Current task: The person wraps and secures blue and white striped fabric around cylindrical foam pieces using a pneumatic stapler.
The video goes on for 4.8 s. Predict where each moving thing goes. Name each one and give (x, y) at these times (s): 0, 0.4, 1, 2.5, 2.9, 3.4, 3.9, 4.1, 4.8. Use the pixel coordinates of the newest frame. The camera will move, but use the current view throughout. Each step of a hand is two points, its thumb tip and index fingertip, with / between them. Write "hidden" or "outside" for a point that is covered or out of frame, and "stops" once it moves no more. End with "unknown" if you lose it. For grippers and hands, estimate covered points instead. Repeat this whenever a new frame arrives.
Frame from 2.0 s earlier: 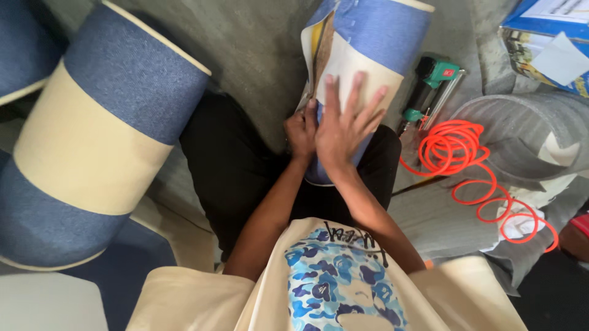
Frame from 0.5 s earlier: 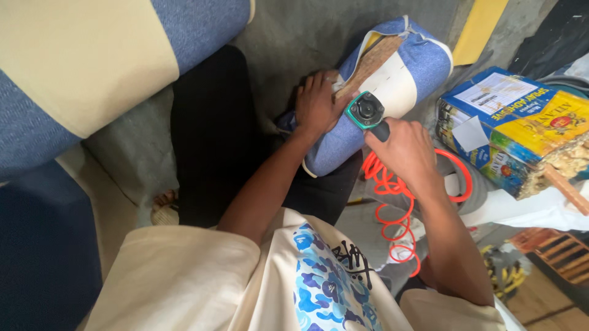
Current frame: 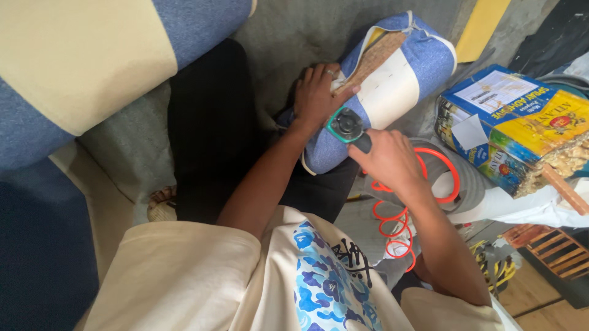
blue and white striped fabric cylinder: (379, 92) (385, 93) (402, 101) (396, 100) (397, 99) (398, 104) stops
green pneumatic stapler: (351, 130) (411, 160) (398, 138) (398, 138) (398, 138) (422, 157) (366, 147) (357, 146) (367, 170)
left hand: (358, 90)/(338, 68) (341, 99)/(334, 73) (343, 117)/(333, 122) (355, 120)/(334, 129) (350, 122)/(341, 112) (353, 124)/(352, 86) (357, 121)/(355, 86) (357, 120)/(355, 85) (354, 123)/(349, 87)
right hand: (351, 147)/(365, 147) (405, 162)/(403, 160) (400, 137)/(409, 125) (384, 149)/(381, 131) (379, 148)/(405, 143) (419, 152)/(420, 155) (361, 165)/(372, 163) (356, 166)/(371, 164) (367, 188)/(372, 187)

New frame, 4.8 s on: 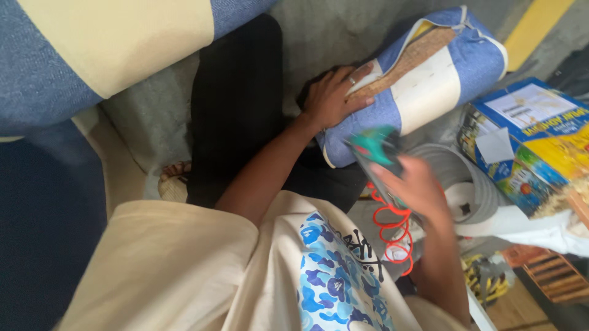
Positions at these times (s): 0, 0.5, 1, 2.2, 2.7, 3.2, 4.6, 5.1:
blue and white striped fabric cylinder: (416, 86) (485, 109) (500, 103) (497, 101) (568, 126) (548, 130) (505, 120) (437, 94)
green pneumatic stapler: (379, 154) (422, 161) (428, 155) (428, 155) (428, 155) (428, 155) (428, 155) (408, 145)
left hand: (370, 103)/(369, 65) (422, 173)/(406, 182) (544, 236)/(516, 183) (401, 112)/(402, 72) (480, 16)/outside (446, 41)/(421, 56) (442, 25)/(417, 39) (448, 43)/(433, 39)
right hand: (377, 171)/(383, 171) (398, 157)/(411, 150) (472, 101)/(464, 81) (405, 118)/(385, 102) (522, 42)/(507, 31) (481, 76)/(466, 62) (396, 145)/(424, 147) (403, 124)/(411, 125)

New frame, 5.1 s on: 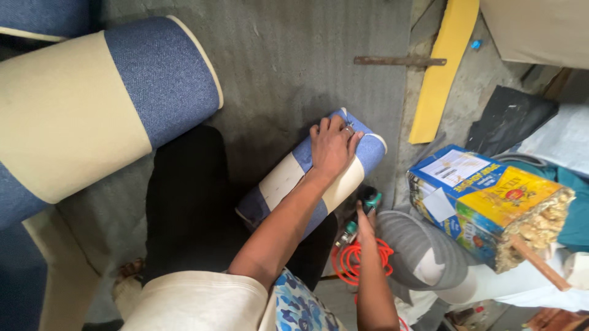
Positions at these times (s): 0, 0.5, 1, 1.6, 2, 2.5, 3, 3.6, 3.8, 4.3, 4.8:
blue and white striped fabric cylinder: (313, 177) (301, 178) (299, 180) (336, 184) (342, 191) (332, 194) (350, 193) (339, 196) (340, 188) (332, 185) (326, 184)
green pneumatic stapler: (363, 213) (389, 165) (376, 159) (384, 215) (378, 227) (378, 227) (378, 227) (378, 227) (367, 211) (417, 206) (378, 172)
left hand: (361, 134)/(352, 132) (357, 136)/(350, 109) (351, 132)/(344, 107) (348, 157)/(346, 155) (354, 158)/(342, 162) (350, 158)/(328, 173) (356, 155)/(337, 169) (349, 156)/(331, 166) (359, 158)/(338, 168) (359, 153)/(340, 163) (360, 151)/(342, 160)
right hand: (357, 196)/(366, 196) (382, 178)/(395, 174) (370, 173)/(383, 176) (371, 221)/(383, 210) (398, 156)/(390, 148) (366, 183)/(358, 170) (378, 193)/(391, 180) (364, 202)/(381, 190) (347, 217)/(367, 212) (405, 210)/(407, 212) (374, 190)/(387, 189)

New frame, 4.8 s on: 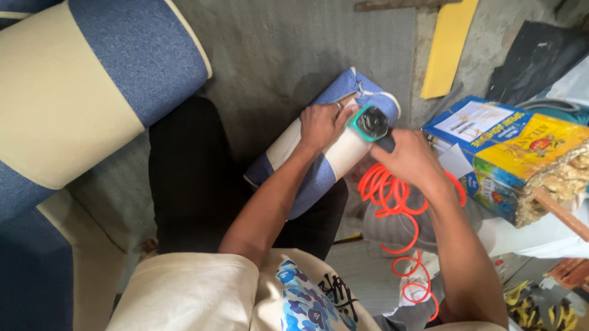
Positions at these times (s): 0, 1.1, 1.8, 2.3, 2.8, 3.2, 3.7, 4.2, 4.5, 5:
blue and white striped fabric cylinder: (322, 145) (353, 145) (355, 147) (352, 148) (339, 145) (341, 146) (348, 147) (364, 145) stops
green pneumatic stapler: (374, 128) (407, 165) (403, 172) stops
left hand: (356, 106)/(338, 119) (324, 167)/(312, 172) (322, 154)/(305, 169) (330, 145)/(312, 161) (315, 137)/(302, 156) (319, 151)/(307, 168) (323, 156)/(309, 172) (325, 153)/(312, 171) (322, 151)/(309, 169) (341, 152)/(323, 166)
right hand: (371, 147)/(385, 145) (387, 162)/(402, 149) (378, 142)/(400, 134) (376, 143)/(397, 134) (347, 178)/(332, 169) (347, 179)/(332, 169) (356, 182)/(347, 166) (370, 178)/(385, 164) (346, 164)/(354, 147) (375, 187)/(398, 185)

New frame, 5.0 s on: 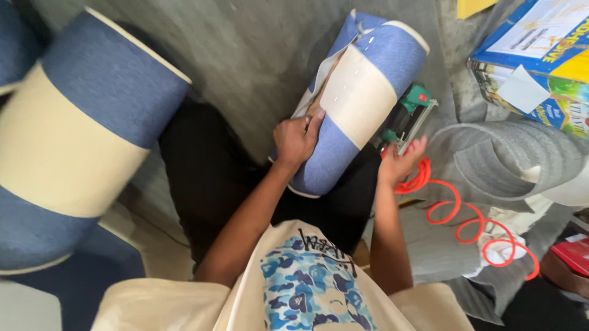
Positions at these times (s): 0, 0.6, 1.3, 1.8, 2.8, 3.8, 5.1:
blue and white striped fabric cylinder: (352, 103) (346, 100) (342, 102) (337, 109) (370, 95) (369, 98) (352, 100)
green pneumatic stapler: (409, 116) (445, 128) (306, 136) (371, 158) (410, 128) (414, 128) (310, 141)
left hand: (323, 113)/(310, 132) (325, 111)/(314, 125) (312, 112)/(306, 86) (313, 114)/(297, 88) (322, 127)/(311, 144) (323, 127)/(317, 138) (313, 125)/(303, 99)
right hand: (390, 139)/(419, 131) (434, 131)/(438, 141) (314, 154)/(328, 140) (377, 174)/(396, 176) (372, 153)/(380, 137) (397, 136)/(424, 125) (306, 161)/(330, 153)

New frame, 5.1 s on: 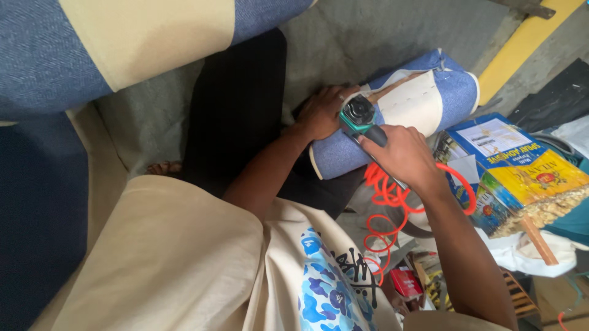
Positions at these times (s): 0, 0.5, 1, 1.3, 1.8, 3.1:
blue and white striped fabric cylinder: (398, 112) (402, 112) (393, 109) (386, 105) (403, 116) (388, 108)
green pneumatic stapler: (364, 125) (347, 132) (361, 136) (413, 180) stops
left hand: (347, 113)/(357, 86) (342, 130)/(354, 93) (343, 99)/(349, 91) (339, 97)/(339, 82) (390, 165)/(410, 122) (396, 128)/(392, 89)
right hand: (361, 141)/(377, 145) (343, 144)/(359, 148) (357, 147)/(366, 161) (410, 184)/(413, 183) (394, 141)/(393, 129) (421, 110)/(413, 92)

